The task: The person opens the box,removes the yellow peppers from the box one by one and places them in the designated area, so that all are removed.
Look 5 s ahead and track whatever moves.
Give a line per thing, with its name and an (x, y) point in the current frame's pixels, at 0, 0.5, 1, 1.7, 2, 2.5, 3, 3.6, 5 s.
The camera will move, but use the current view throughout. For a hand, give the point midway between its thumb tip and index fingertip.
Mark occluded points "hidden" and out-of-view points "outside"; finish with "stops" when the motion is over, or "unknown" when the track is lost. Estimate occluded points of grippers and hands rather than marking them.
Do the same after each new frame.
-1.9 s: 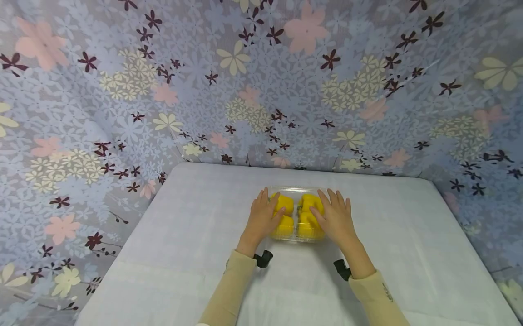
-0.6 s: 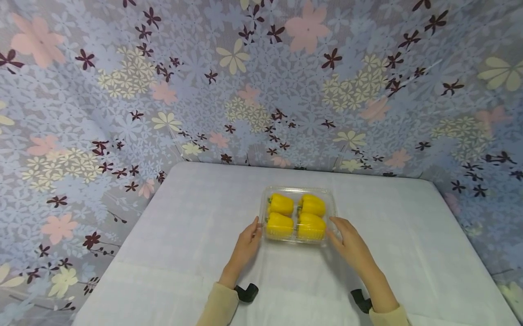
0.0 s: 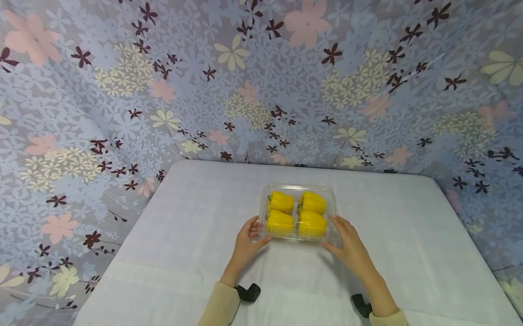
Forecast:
left hand: (271, 225) (271, 226) (270, 228) (269, 230) (269, 230) (269, 230) (267, 220) (270, 206) (271, 201)

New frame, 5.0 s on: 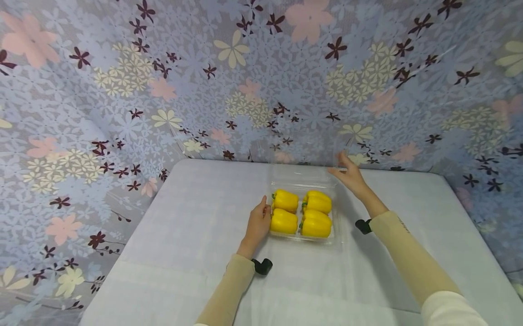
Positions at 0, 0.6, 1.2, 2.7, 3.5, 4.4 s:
right hand: (340, 159) (337, 168) (335, 173) (316, 193) stops

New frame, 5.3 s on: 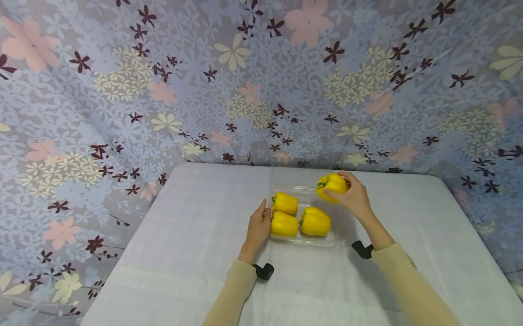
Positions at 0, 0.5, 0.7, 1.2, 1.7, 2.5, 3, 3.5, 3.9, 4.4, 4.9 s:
yellow bell pepper: (332, 187) (351, 188) (356, 190) (357, 202) (354, 204) stops
right hand: (337, 181) (357, 180) (362, 183) (361, 196) (357, 198) (359, 196) (349, 189) (318, 207) (315, 214) stops

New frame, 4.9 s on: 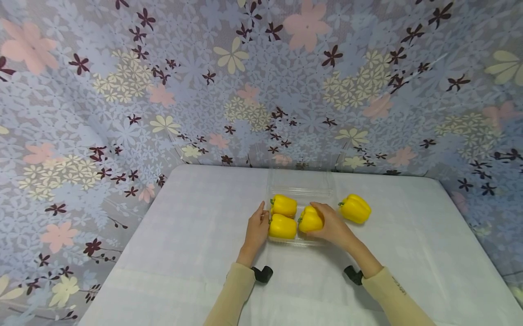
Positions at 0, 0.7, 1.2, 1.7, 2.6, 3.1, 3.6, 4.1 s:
yellow bell pepper: (313, 219) (341, 202) (362, 203) (382, 206) (389, 220) (388, 220) (392, 223) (392, 223)
right hand: (314, 217) (344, 198) (365, 197) (384, 200) (393, 212) (391, 215) (389, 205) (343, 202)

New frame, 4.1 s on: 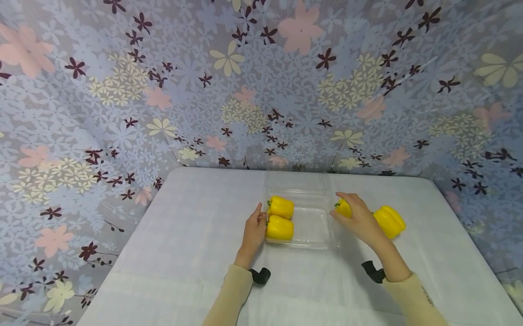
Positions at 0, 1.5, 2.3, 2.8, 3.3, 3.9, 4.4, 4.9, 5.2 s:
yellow bell pepper: (280, 228) (280, 226) (279, 227) (281, 225) (292, 217) (337, 209) (359, 218) (367, 235) (363, 244)
right hand: (339, 202) (278, 224) (282, 221) (286, 217) (297, 210) (344, 202) (365, 211) (373, 229) (368, 235)

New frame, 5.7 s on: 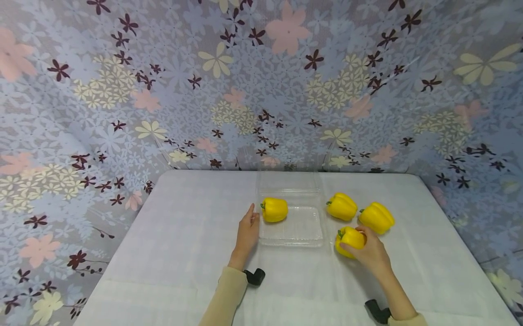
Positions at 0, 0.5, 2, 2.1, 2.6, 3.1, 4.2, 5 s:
yellow bell pepper: (275, 210) (275, 210) (274, 209) (274, 209) (274, 209) (274, 212) (327, 201) (382, 222)
right hand: (354, 235) (352, 229) (275, 208) (276, 208) (277, 208) (278, 208) (331, 198) (384, 217)

